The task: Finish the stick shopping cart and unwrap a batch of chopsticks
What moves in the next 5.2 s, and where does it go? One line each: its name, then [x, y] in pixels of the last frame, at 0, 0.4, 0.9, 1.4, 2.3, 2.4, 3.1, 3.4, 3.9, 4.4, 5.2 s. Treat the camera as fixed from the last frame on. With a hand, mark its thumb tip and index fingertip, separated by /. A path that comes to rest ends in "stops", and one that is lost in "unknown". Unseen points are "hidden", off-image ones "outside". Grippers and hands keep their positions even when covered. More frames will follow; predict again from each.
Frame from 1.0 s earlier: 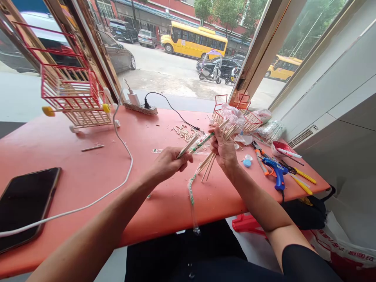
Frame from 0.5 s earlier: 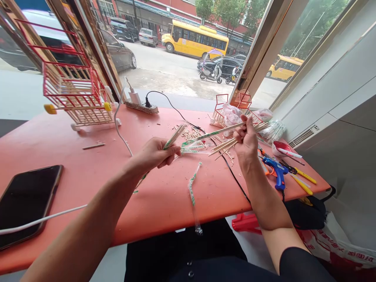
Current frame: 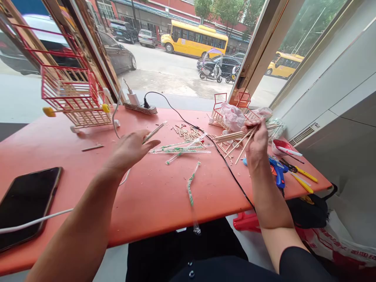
bundle of bare wooden chopsticks: [246, 136] [208, 159] [233, 141] [224, 145] [230, 144] [225, 147] [228, 146] [220, 147] [207, 153] [233, 140] [215, 154]
few chopsticks in green-printed sleeves: [147, 138] [173, 166] [168, 158] [166, 158] [151, 152] [157, 155] [180, 145] [183, 149] [185, 148] [173, 144] [175, 144]
left hand: [160, 141]/[153, 146] [200, 152]/[196, 162] [192, 154]/[187, 163] [189, 152]/[180, 161] [173, 139]/[170, 143] [179, 140]/[177, 147] [185, 148]/[182, 157] [187, 150]/[185, 160] [189, 150]/[188, 159] [177, 147]/[175, 156] [181, 143]/[180, 156]
right hand: [263, 105]/[258, 124] [193, 136]/[191, 143] [235, 107]/[228, 118] [223, 115]/[215, 121] [233, 107]/[231, 125] [222, 111]/[219, 127] [231, 110]/[223, 120] [223, 114]/[215, 126] [203, 126]/[195, 136] [241, 111]/[232, 118] [204, 123]/[199, 133]

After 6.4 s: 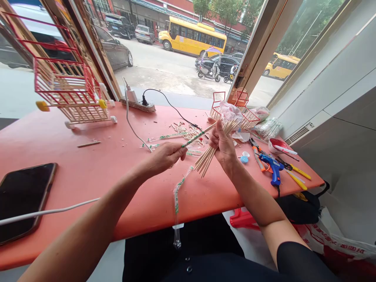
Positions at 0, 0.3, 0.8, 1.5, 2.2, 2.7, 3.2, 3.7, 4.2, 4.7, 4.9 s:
bundle of bare wooden chopsticks: [214, 147] [238, 135] [248, 131] [240, 135] [239, 136] [239, 136] [238, 138] [240, 137] [238, 137] [244, 133] [220, 142]
few chopsticks in green-printed sleeves: [191, 141] [189, 133] hidden hidden hidden hidden hidden hidden hidden hidden hidden
crumpled clear chopstick wrapper: [177, 202] [177, 202] [177, 202] [177, 202] [177, 202] [177, 202] [177, 202] [177, 202] [177, 202] [158, 180] hidden
bunch of empty clear and green wrappers: [167, 143] [167, 143] [167, 143] [167, 143] [167, 143] [186, 146] [182, 140] [188, 142] [192, 144] [170, 139] [145, 116]
left hand: [189, 150]/[181, 160] [176, 143]/[172, 153] [160, 125]/[158, 136] [176, 160]/[171, 131] [171, 142]/[171, 143] [171, 148]/[169, 151] [169, 135]/[167, 135] [182, 148]/[174, 145] [182, 154]/[174, 158] [171, 145]/[167, 149] [160, 120]/[152, 125]
right hand: [213, 117]/[205, 122] [249, 107]/[242, 114] [266, 107]/[260, 116] [249, 104]/[249, 118] [248, 103]/[247, 118] [243, 104]/[243, 119] [241, 105]/[240, 121] [246, 103]/[244, 120] [245, 105]/[240, 121] [244, 111]/[233, 118] [213, 128]/[208, 132]

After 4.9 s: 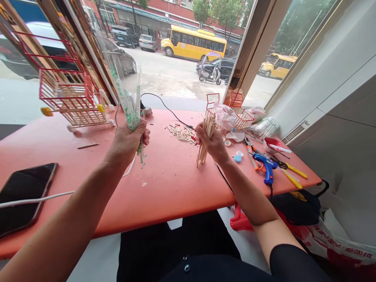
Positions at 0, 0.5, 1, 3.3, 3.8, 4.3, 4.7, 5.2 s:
bundle of bare wooden chopsticks: [206, 139] [181, 150] [163, 164] stops
bunch of empty clear and green wrappers: [132, 116] [107, 114] [133, 121] [137, 129] [137, 129] [136, 129] [129, 130] [140, 133]
single pair of chopsticks: hidden hidden hidden hidden hidden hidden [189, 131] [161, 149]
left hand: [151, 121]/[145, 126] [131, 111]/[126, 126] [150, 120]/[146, 139] [155, 132]/[153, 145] [155, 131]/[153, 144] [152, 133]/[156, 140] [147, 124]/[157, 129] [159, 128]/[157, 141]
right hand: [199, 126]/[198, 131] [165, 129]/[174, 134] [158, 120]/[163, 120] unknown

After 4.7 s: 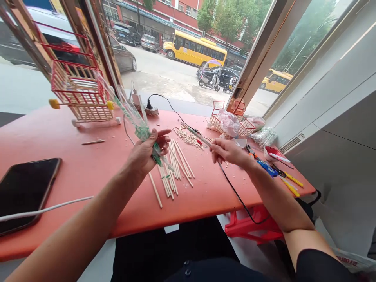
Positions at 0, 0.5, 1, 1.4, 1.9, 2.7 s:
bunch of empty clear and green wrappers: [143, 131] [156, 135] [165, 138] [182, 147] [154, 131] [122, 118]
single pair of chopsticks: [199, 136] [173, 152] [176, 139] [195, 149] [221, 135] [190, 157]
left hand: [160, 126]/[168, 131] [173, 131]/[170, 143] [185, 139]/[177, 154] [197, 155]/[189, 168] [172, 134]/[167, 150] [144, 113]/[131, 136]
right hand: [208, 146]/[213, 151] [169, 157]/[173, 164] [193, 140]/[188, 149] [201, 133]/[197, 147] [245, 114]/[236, 128] [188, 155]/[188, 157]

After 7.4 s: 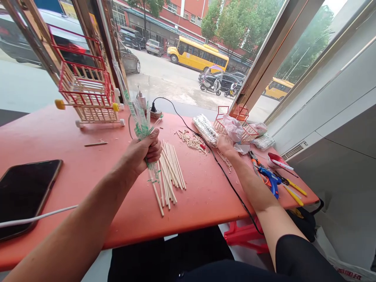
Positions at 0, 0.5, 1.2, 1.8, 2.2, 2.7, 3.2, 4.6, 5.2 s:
bunch of empty clear and green wrappers: [143, 129] [145, 131] [147, 133] [179, 158] [171, 147] [173, 149] [175, 151] [183, 156] [84, 111]
handful of wrapped chopsticks: hidden [220, 149] [235, 152] [197, 166] [192, 140] [195, 146] [208, 141] [231, 133] [247, 135]
left hand: [166, 129]/[148, 146] [169, 126]/[151, 148] [173, 136]/[168, 142] [194, 173]/[188, 175] [189, 157]/[177, 166] [190, 158]/[180, 161] [190, 159]/[185, 166] [197, 172]/[189, 177] [111, 110]/[112, 112]
right hand: [216, 140]/[218, 139] [223, 158]/[227, 156] [244, 161]/[243, 166] [209, 165]/[212, 168] [204, 129]/[204, 135] [189, 133]/[185, 143] [204, 127]/[200, 137] [222, 118]/[216, 128] [246, 115]/[241, 125]

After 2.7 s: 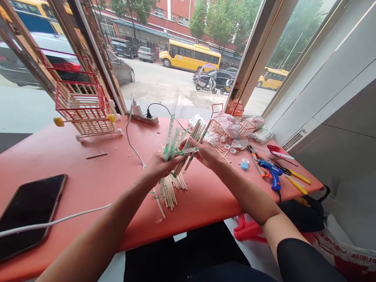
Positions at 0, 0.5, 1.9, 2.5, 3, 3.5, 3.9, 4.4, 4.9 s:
bunch of empty clear and green wrappers: [170, 151] [172, 153] [180, 158] [77, 125] [139, 137] [168, 150] [159, 146] [157, 145] [177, 154]
handful of wrapped chopsticks: [191, 146] [204, 140] [225, 130] [243, 130] [208, 145] [198, 147] [197, 150] [195, 154] [196, 146]
left hand: [188, 158]/[179, 163] [188, 160]/[184, 167] [194, 171]/[188, 177] [105, 121]/[104, 124] [162, 147]/[163, 145] [187, 159]/[184, 160] [181, 146]/[177, 151] [179, 144]/[171, 151] [197, 158]/[188, 165]
right hand: [183, 134]/[182, 145] [199, 127]/[196, 137] [214, 116]/[210, 126] [239, 110]/[235, 120] [189, 138]/[195, 144] [182, 145]/[184, 150] [176, 150]/[187, 156] [174, 154]/[182, 158] [176, 149]/[181, 148]

